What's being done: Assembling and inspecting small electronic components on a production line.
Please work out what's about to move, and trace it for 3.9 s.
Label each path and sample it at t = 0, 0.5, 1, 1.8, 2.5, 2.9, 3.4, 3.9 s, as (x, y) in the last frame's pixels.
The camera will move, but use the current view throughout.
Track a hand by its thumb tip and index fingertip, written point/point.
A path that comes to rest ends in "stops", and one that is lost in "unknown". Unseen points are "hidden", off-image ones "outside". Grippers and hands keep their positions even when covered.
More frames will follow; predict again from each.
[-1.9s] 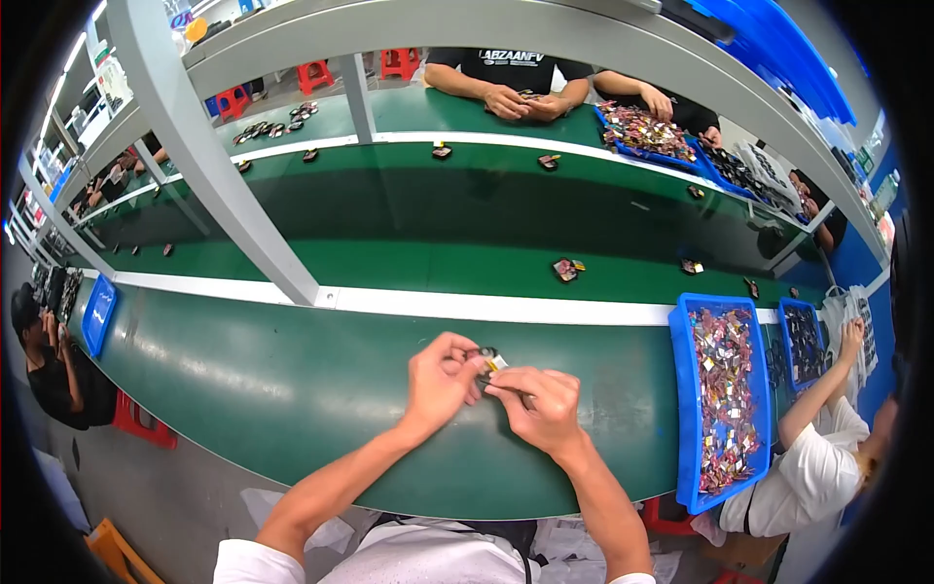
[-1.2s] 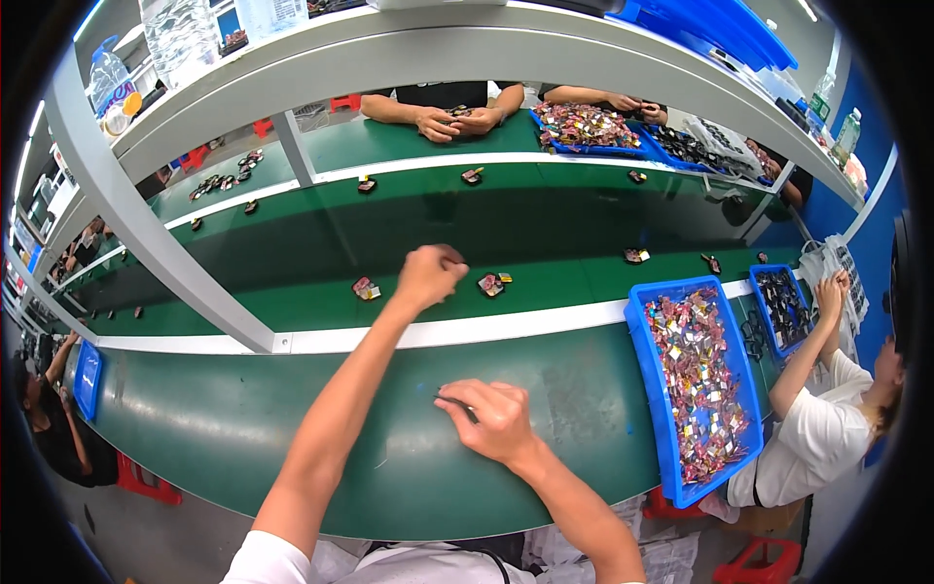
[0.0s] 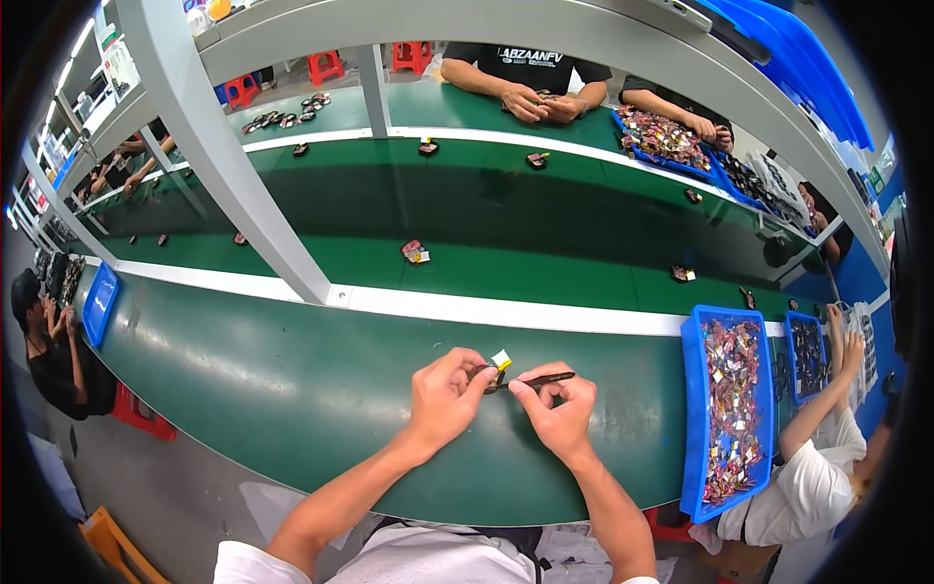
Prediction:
black tweezers: (537, 381) (538, 382) (551, 370) (555, 369) (551, 375) (551, 376) stops
left hand: (489, 369)/(481, 365) (491, 366)/(484, 363) (496, 374)/(488, 367) (490, 370)/(494, 359) stops
right hand: (514, 382)/(524, 378) (519, 382)/(529, 375) (526, 376)/(533, 372) (533, 375)/(538, 371) (527, 381)/(537, 374) stops

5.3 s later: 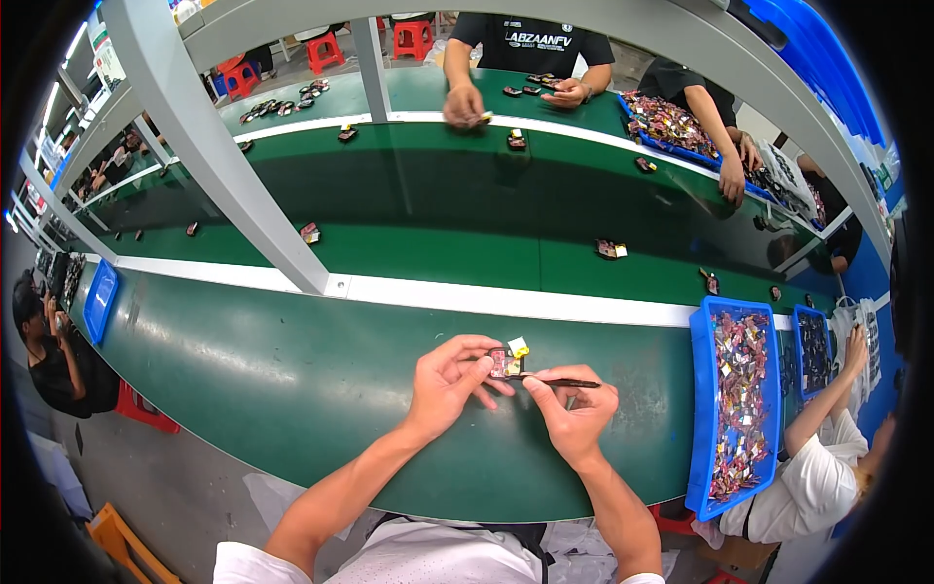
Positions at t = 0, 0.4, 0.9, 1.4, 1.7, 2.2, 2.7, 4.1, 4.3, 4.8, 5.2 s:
black tweezers: (559, 383) (557, 384) (555, 379) (553, 389) (534, 403) (537, 387) (541, 371) (548, 359) (561, 362) stops
small electronic module with battery: (505, 362) (502, 365) (502, 365) (503, 367) (504, 371) (500, 377) (427, 244) (371, 233) stops
small electronic module with battery: (610, 248) (610, 248) (610, 248) (610, 248) (610, 248) (610, 248) (610, 248) (517, 365) (507, 360) (497, 352) (500, 352)
left hand: (488, 360)/(498, 343) (488, 359)/(498, 345) (488, 359)/(495, 344) (489, 360)/(497, 347) (495, 367)/(499, 352) (493, 368)/(491, 358) (420, 243)/(416, 244) (486, 340)/(487, 338) (492, 346)/(493, 343) stops
right hand: (533, 379)/(543, 378) (529, 380)/(540, 379) (528, 380)/(539, 376) (524, 385)/(532, 381) (517, 394)/(518, 396) unknown

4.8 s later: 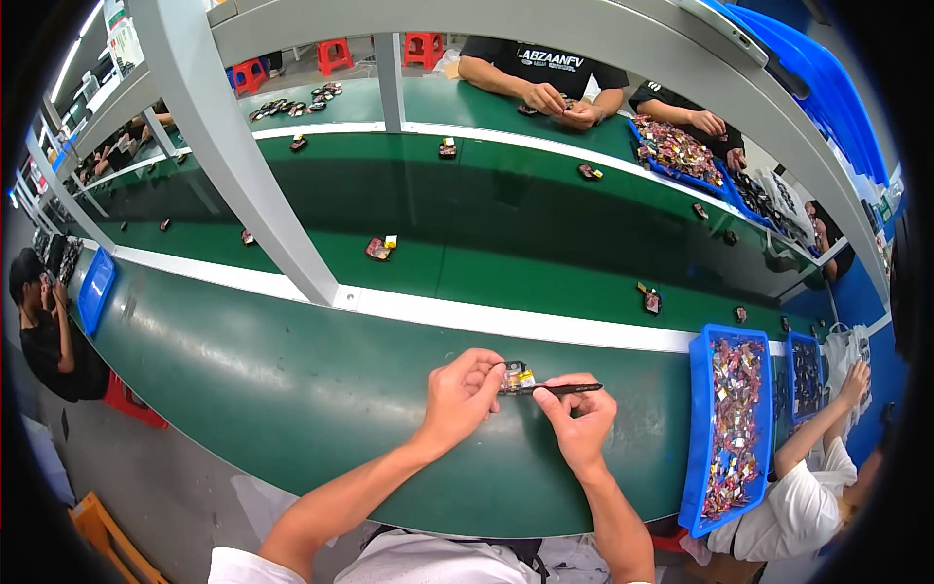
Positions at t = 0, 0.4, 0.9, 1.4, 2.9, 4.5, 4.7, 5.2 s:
black tweezers: (562, 388) (563, 387) (566, 382) (566, 382) (567, 395) (558, 401) (554, 404) (550, 420)
left hand: (502, 370)/(501, 366) (504, 370)/(503, 366) (505, 372)/(506, 364) (505, 373)/(506, 365) (504, 374)/(517, 367) (504, 375)/(512, 364) (505, 375)/(513, 365) (515, 388)/(517, 367)
right hand: (540, 393)/(551, 387) (542, 389)/(550, 383) (546, 385)/(551, 381) (545, 385)/(551, 379) (542, 392)/(550, 389) (534, 398)/(546, 393) (531, 400)/(541, 396) (526, 408)/(529, 408)

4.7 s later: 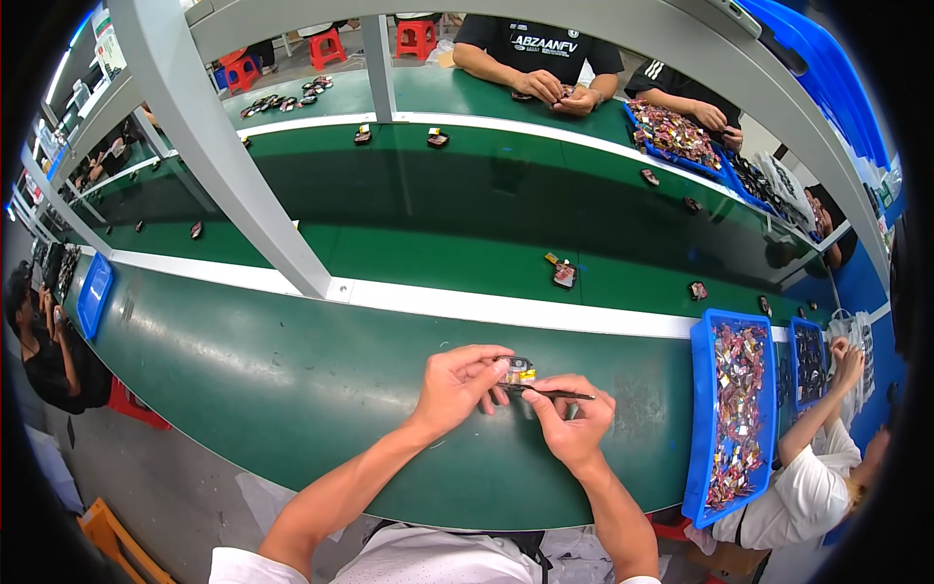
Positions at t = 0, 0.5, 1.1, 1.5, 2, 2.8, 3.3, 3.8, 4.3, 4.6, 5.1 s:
black tweezers: (553, 393) (549, 409) (543, 409) (557, 380) (542, 390) (545, 385) (573, 374) (564, 379) (564, 375) (570, 372) (579, 373)
small electronic module with battery: (517, 372) (517, 374) (514, 381) (458, 254) (380, 237) stops
small electronic module with battery: (563, 273) (563, 273) (563, 273) (563, 273) (540, 275) (462, 347) (474, 365) (502, 374) (515, 378) (525, 379) (535, 386)
left hand: (502, 364)/(510, 353) (512, 377)/(514, 355) (505, 372)/(505, 362) (447, 245)/(442, 240) (512, 260)/(489, 266) (478, 306)/(469, 315) (486, 341)/(490, 343) (498, 362)/(497, 358) (510, 368)/(513, 363) (514, 372)/(518, 367) (521, 372)/(525, 368)
right hand: (529, 389)/(539, 385) (524, 397)/(527, 398) (516, 397)/(520, 399) (539, 377)/(550, 376) (528, 386)/(536, 385) (529, 382)/(539, 379) (553, 377)/(565, 371) (541, 381)/(550, 376) (542, 379)/(552, 372) (547, 377)/(556, 371) (556, 383)/(562, 373)

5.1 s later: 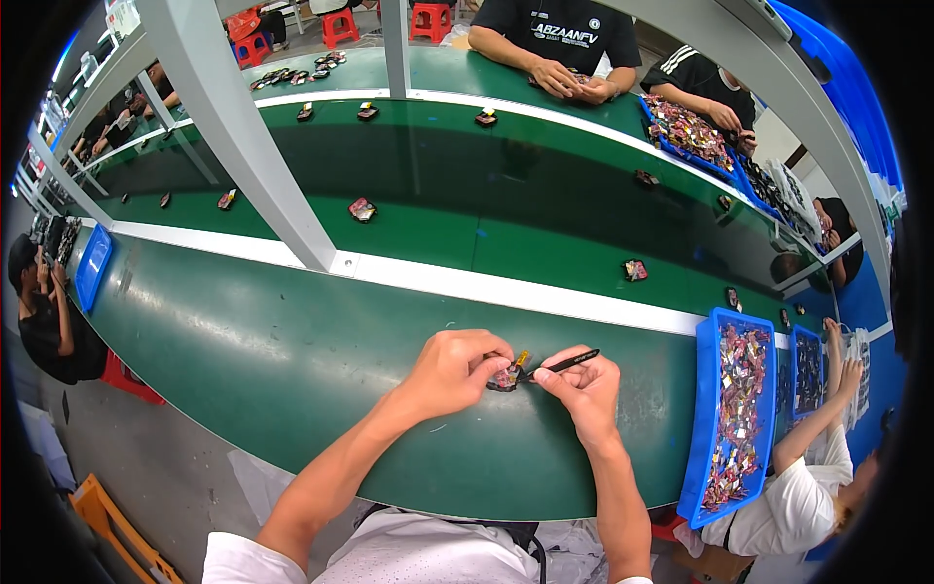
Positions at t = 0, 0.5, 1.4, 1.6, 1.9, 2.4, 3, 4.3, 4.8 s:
black tweezers: (565, 364) (585, 362) (604, 368) (614, 368) (617, 385) (618, 396) (623, 390) (638, 411) (642, 397)
small electronic module with battery: (506, 375) (534, 375) (567, 380) (577, 378) (587, 379) (596, 379) (605, 381) (623, 393) (627, 395)
left hand: (504, 358)/(508, 354) (520, 360)/(529, 357) (544, 365)/(550, 357) (550, 365)/(559, 355) (552, 362)/(562, 356) (559, 361)/(569, 355) (566, 365)/(575, 360) (595, 373)/(594, 364) (598, 370)/(598, 362)
right hand: (540, 372)/(547, 363) (562, 373)/(568, 362) (578, 377)/(584, 368) (587, 375)/(594, 366) (588, 383)/(597, 380) (588, 391)/(599, 390) (596, 388)/(608, 383) (610, 398)/(618, 402) (615, 392)/(627, 394)

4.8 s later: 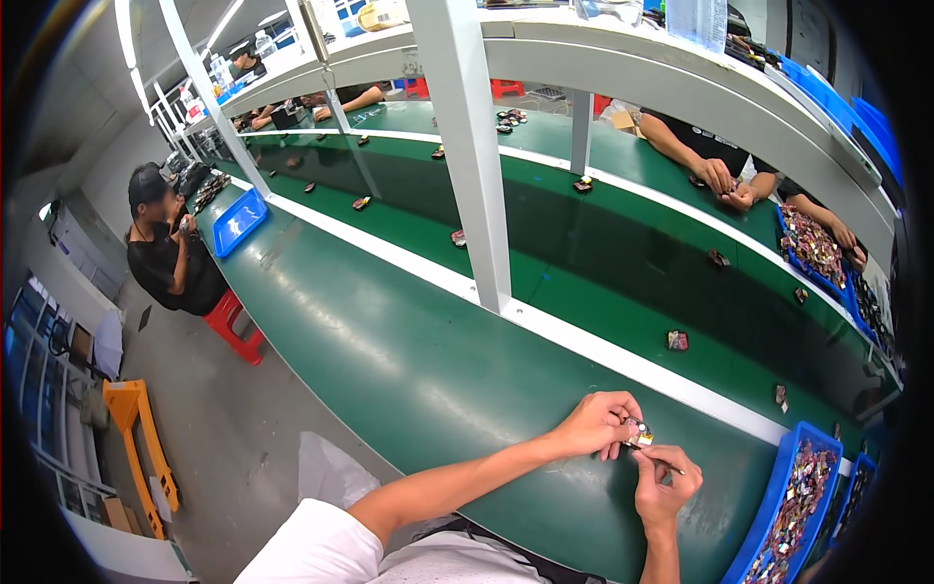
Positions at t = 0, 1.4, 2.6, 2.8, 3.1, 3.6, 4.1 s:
black tweezers: (661, 463) (685, 445) (662, 451) (659, 450) stops
small electronic module with battery: (635, 434) (631, 353) (657, 300) stops
small electronic module with battery: (677, 340) (677, 340) (670, 333) (670, 336) (659, 327) (649, 322) (636, 327)
left hand: (632, 429)/(635, 422) (632, 324)/(633, 324) (636, 328)/(617, 303) (623, 332)/(620, 302) (617, 305)/(604, 309) (608, 297)/(596, 296) (598, 302)/(592, 302)
right hand: (639, 451)/(648, 454) (680, 443)/(685, 440) (651, 445)/(660, 446) stops

